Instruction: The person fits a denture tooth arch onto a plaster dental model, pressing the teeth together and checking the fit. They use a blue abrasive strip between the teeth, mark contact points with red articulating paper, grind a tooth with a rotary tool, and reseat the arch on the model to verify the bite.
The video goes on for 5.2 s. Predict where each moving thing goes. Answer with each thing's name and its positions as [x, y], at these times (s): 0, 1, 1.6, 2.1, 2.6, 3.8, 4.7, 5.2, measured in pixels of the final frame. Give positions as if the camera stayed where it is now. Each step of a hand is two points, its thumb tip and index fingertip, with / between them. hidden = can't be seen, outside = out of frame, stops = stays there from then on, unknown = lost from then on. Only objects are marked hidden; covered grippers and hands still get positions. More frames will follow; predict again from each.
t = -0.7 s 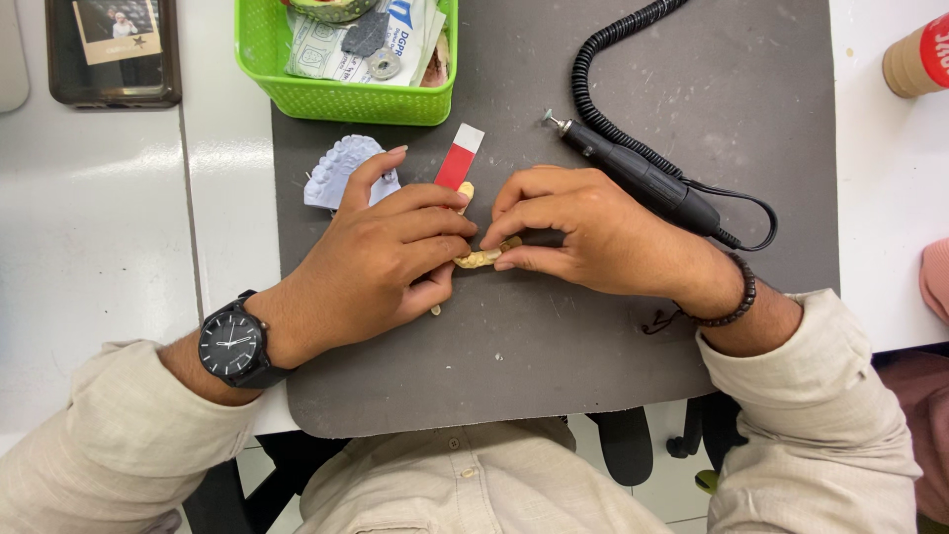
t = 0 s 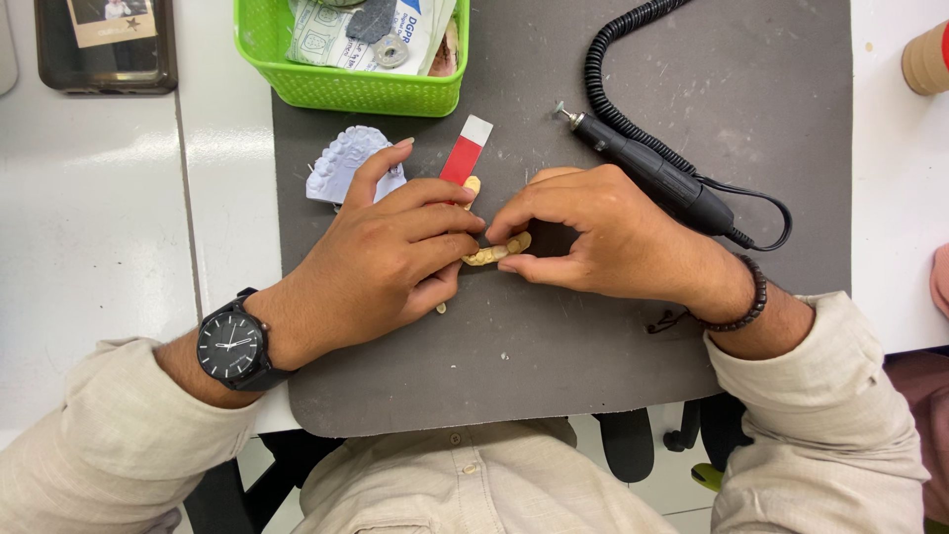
small ivory denture tooth: [442, 307] hidden hidden [513, 234] [501, 241] [495, 249] [504, 233] [495, 251]
right hand: [508, 264]/[496, 234] [500, 319]/[485, 299] [536, 269]/[521, 259] [529, 248]/[524, 232] [507, 247]/[506, 220] [503, 270]/[494, 228] [510, 235]/[513, 217] [502, 260]/[471, 208]

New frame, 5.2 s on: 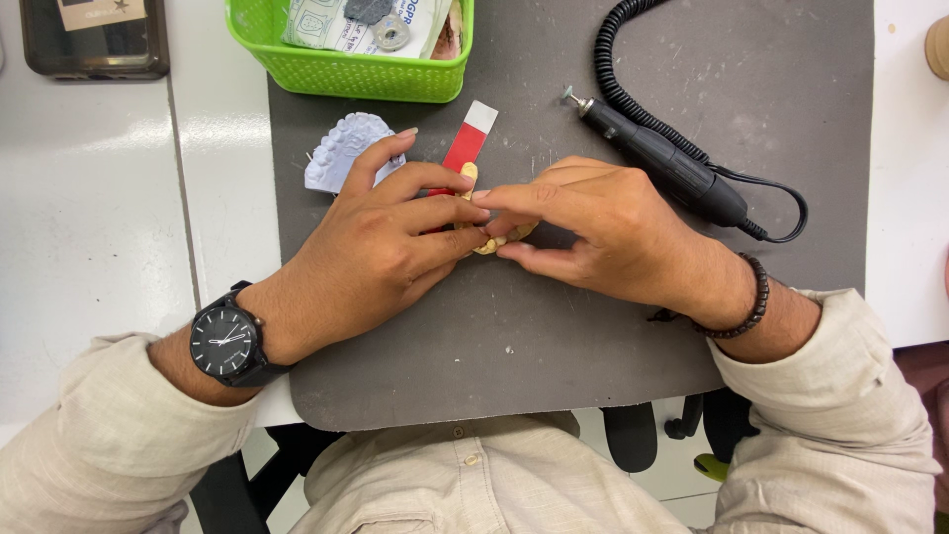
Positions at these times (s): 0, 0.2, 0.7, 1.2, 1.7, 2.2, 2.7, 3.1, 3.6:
yellow plaster dental model: [488, 236] [489, 236] [487, 238] [501, 221] [505, 219] [497, 224] [498, 223] [493, 225] [495, 215]
small ivory denture tooth: [500, 242] [496, 242] [490, 245] [504, 224] [505, 223] [505, 223] [506, 222] [505, 227] hidden
left hand: [467, 259]/[490, 236] [465, 258]/[488, 238] [464, 257]/[486, 237] [468, 246]/[487, 207] [469, 246]/[486, 207] [475, 260]/[496, 212] [471, 259]/[491, 220] [470, 260]/[487, 229] [476, 276]/[462, 250]
right hand: [506, 252]/[476, 198] [511, 259]/[477, 199] [507, 249]/[484, 205] [507, 233]/[513, 199] [509, 230]/[522, 197] [497, 241]/[520, 207] [496, 239]/[520, 203] [497, 248]/[514, 211] [512, 256]/[519, 221]

